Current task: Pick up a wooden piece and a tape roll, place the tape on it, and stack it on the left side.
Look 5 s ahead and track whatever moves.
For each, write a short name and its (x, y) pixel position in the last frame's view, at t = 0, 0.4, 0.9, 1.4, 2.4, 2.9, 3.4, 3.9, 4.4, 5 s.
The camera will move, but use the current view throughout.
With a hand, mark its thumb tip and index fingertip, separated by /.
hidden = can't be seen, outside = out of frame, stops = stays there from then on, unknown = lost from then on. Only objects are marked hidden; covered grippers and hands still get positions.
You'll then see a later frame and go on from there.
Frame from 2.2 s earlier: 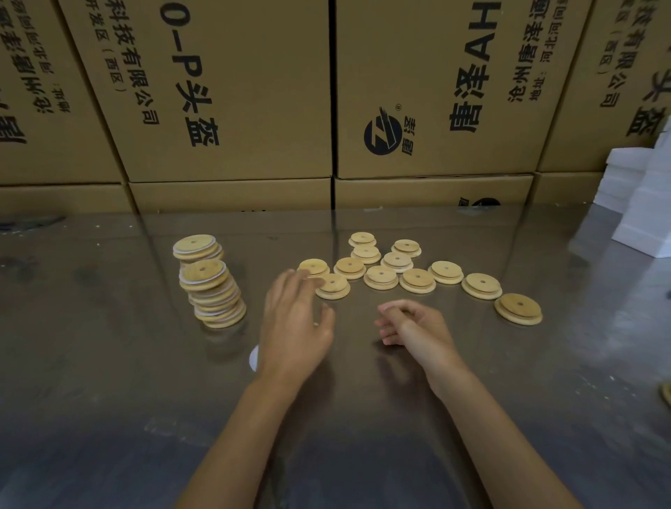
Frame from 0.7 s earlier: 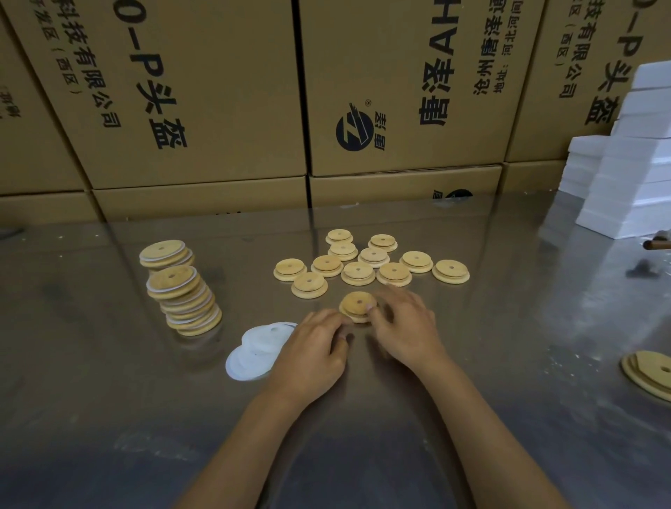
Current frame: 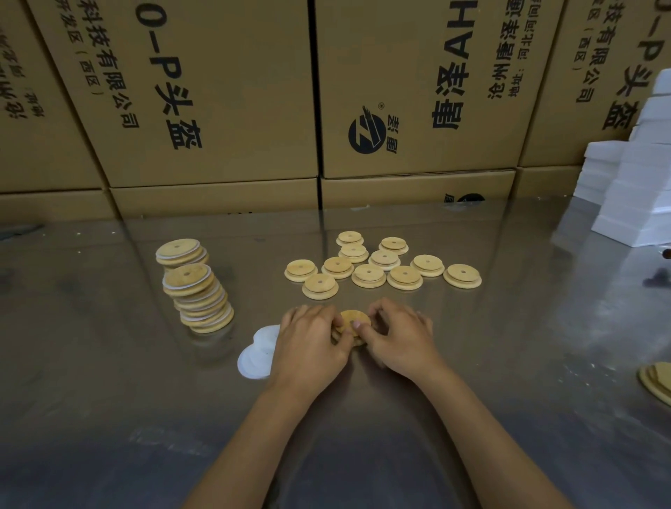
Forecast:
round wooden lid with hole: (353, 325) (353, 325) (358, 318) (358, 318) (365, 314) (368, 315) (349, 325) (347, 325) (350, 320) (356, 311)
white silicone ring: hidden hidden hidden hidden (297, 319) (340, 320) (348, 324) (348, 323) (350, 318) (357, 310)
left hand: (349, 321)/(341, 325) (351, 319)/(344, 304) (346, 319)/(346, 305) (303, 317)/(316, 291) (285, 305)/(295, 301) (339, 301)/(341, 300) (348, 301)/(349, 297) (332, 302)/(347, 294) (325, 308)/(335, 293) (337, 307)/(341, 295)
right hand: (358, 316)/(367, 314) (349, 325)/(355, 309) (344, 325)/(352, 310) (347, 323)/(350, 316) (361, 309)/(356, 301) (366, 295)/(355, 302) (354, 295)/(329, 307) (342, 317)/(329, 306) (352, 305)/(336, 303) (361, 297)/(345, 295)

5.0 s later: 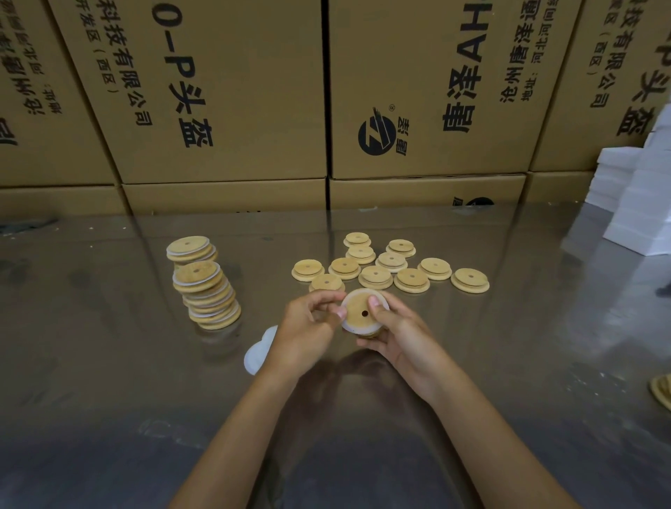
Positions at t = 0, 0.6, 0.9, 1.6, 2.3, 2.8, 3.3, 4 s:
round wooden lid with hole: (364, 313) (356, 308) (352, 317) (367, 322) (365, 321) (375, 312) (379, 303) (375, 318)
white silicone ring: (364, 312) (356, 307) (354, 316) (367, 322) (365, 321) (374, 313) (378, 304) (374, 319)
left hand: (343, 308)/(348, 296) (338, 299)/(343, 293) (338, 298)/(337, 299) (347, 309)/(348, 309) (346, 309)/(347, 310) (349, 312)/(351, 320) (362, 312)/(364, 328) (351, 310)/(349, 329)
right hand: (368, 299)/(352, 296) (363, 302)/(351, 296) (349, 314)/(344, 308) (357, 310)/(354, 309) (355, 310)/(350, 304) (373, 301)/(362, 298) (380, 294)/(368, 288) (368, 292)/(358, 302)

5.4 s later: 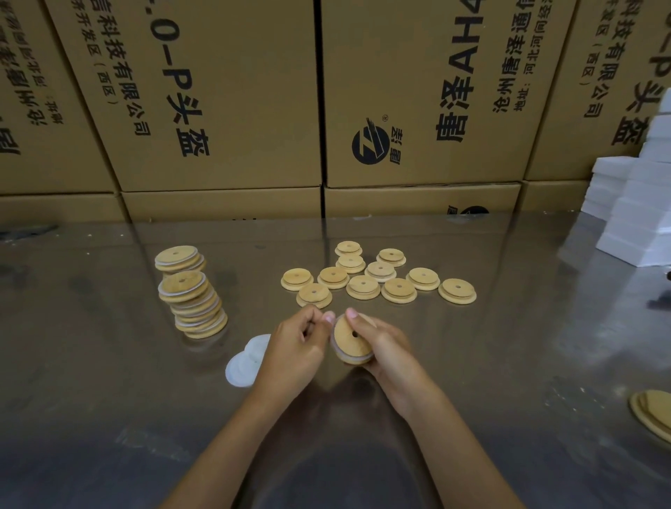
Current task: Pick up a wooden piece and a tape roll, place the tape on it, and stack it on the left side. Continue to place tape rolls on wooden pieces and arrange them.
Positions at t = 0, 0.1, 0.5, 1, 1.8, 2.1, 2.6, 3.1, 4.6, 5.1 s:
round wooden lid with hole: (353, 338) (352, 338) (352, 326) (328, 326) (323, 310) (271, 303) (244, 310) stops
round wooden lid with hole: (313, 295) (313, 295) (313, 295) (313, 295) (313, 295) (313, 295) (313, 295) (313, 295) (352, 317) (331, 339)
white silicone ring: (352, 339) (350, 339) (353, 327) (329, 326) (325, 311) (269, 304) (255, 308) (242, 312) stops
white silicone ring: hidden hidden hidden hidden hidden hidden hidden hidden (299, 329) (326, 336)
left hand: (333, 313)/(324, 336) (328, 310)/(322, 333) (347, 328)/(326, 343) (311, 309)/(311, 312) (337, 335)/(317, 294) (283, 304)/(269, 290) (266, 319)/(269, 323) (288, 328)/(293, 326) (303, 322)/(300, 316) (322, 318)/(319, 314)
right hand: (347, 310)/(331, 322) (345, 312)/(329, 323) (358, 307)/(339, 310) (332, 330)/(331, 323) (334, 318)/(331, 335) (332, 320)/(325, 323) (331, 323)/(326, 326) (323, 300)/(330, 304) (349, 318)/(344, 300) (337, 315)/(317, 323)

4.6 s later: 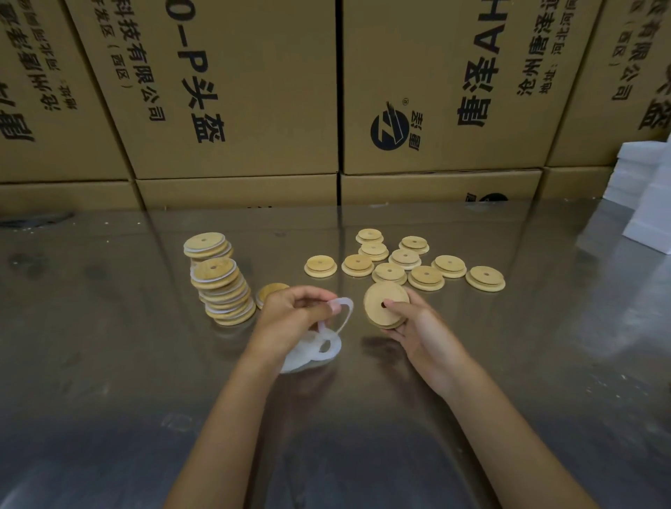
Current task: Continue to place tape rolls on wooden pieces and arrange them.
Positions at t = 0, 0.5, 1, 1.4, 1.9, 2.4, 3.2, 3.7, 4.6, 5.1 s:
round wooden lid with hole: (386, 304) (368, 326) (364, 326) (371, 319) (382, 303) (369, 311) (383, 309) (385, 306) (390, 314) (392, 309)
white silicone ring: (335, 316) (364, 323) (364, 324) (369, 320) (381, 303) (369, 311) (382, 310) (384, 307) (388, 315) (391, 310)
left hand: (339, 309)/(337, 302) (359, 305)/(356, 301) (349, 306)/(359, 300) (347, 309)/(350, 291) (360, 309)/(358, 296) (354, 297)/(356, 291) (361, 301)/(360, 313) (364, 304)/(363, 314) (367, 309)/(366, 318) (378, 318)/(374, 323)
right hand: (384, 305)/(376, 287) (374, 301)/(353, 310) (361, 313)/(350, 308) (371, 303)/(355, 305) (387, 290)/(371, 286) (368, 312)/(367, 302) (384, 297)/(374, 291) (385, 300)/(380, 294) (390, 299)/(381, 296) (392, 294)/(390, 292)

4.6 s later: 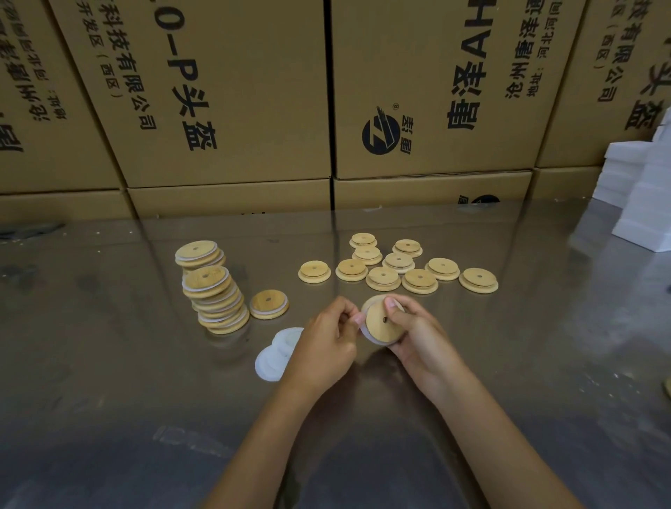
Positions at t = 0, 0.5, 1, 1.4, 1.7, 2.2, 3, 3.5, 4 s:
round wooden lid with hole: (384, 319) (386, 314) (366, 324) (372, 316) (379, 310) (300, 284) (270, 296) (261, 291) (260, 290)
white silicone ring: (382, 320) (385, 315) (366, 324) (372, 317) (378, 311) (300, 287) (276, 292) (262, 295) (261, 294)
left hand: (360, 314)/(360, 324) (371, 323)/(368, 328) (348, 307)/(349, 312) (351, 307)/(354, 311) (371, 323)/(354, 299) (311, 296)/(278, 272) (278, 314)/(282, 301) (277, 313)/(267, 305) (327, 322)/(336, 317)
right hand: (383, 304)/(374, 301) (385, 298)/(384, 297) (362, 316)/(357, 311) (372, 309)/(363, 303) (380, 303)/(379, 299) (372, 305)/(369, 300) (372, 306)/(368, 303) (382, 309)/(378, 306) (390, 321)/(409, 288)

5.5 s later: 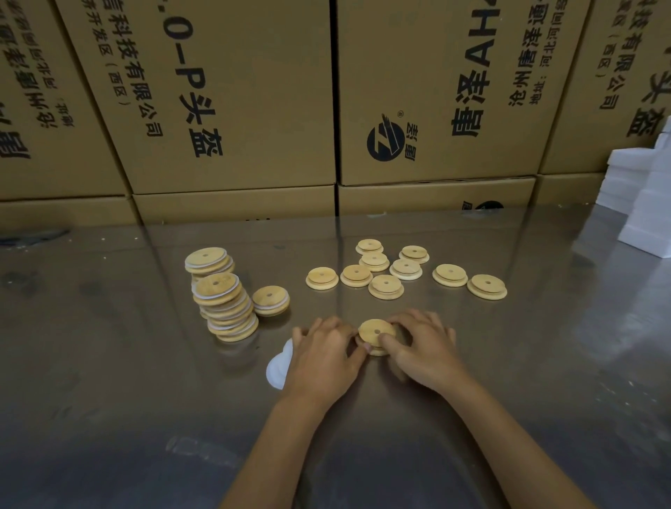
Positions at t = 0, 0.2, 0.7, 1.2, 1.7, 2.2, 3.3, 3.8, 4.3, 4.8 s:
round wooden lid with hole: (376, 336) (378, 330) (384, 322) (383, 321) (363, 342) (365, 339) (379, 326) (375, 314) (373, 336) (377, 324)
white silicone ring: hidden hidden (310, 351) (327, 351) (354, 338) (363, 338) (376, 326) (373, 312) (372, 335) (375, 325)
left hand: (368, 335)/(360, 333) (369, 336)/(362, 322) (316, 333)/(319, 330) (324, 330)/(331, 332) (352, 317)/(352, 314) (342, 323)/(359, 314) (351, 324)/(359, 305) (357, 310)/(359, 310) (360, 319)/(363, 317) (352, 315)/(355, 317)
right hand: (381, 331)/(379, 318) (378, 334)/(381, 313) (383, 338)/(386, 312) (377, 332)/(378, 315) (377, 337)/(353, 329) (364, 326)/(355, 325) (384, 309)/(370, 310) (387, 303)/(375, 307) (365, 324)/(363, 319) (376, 318)/(373, 309)

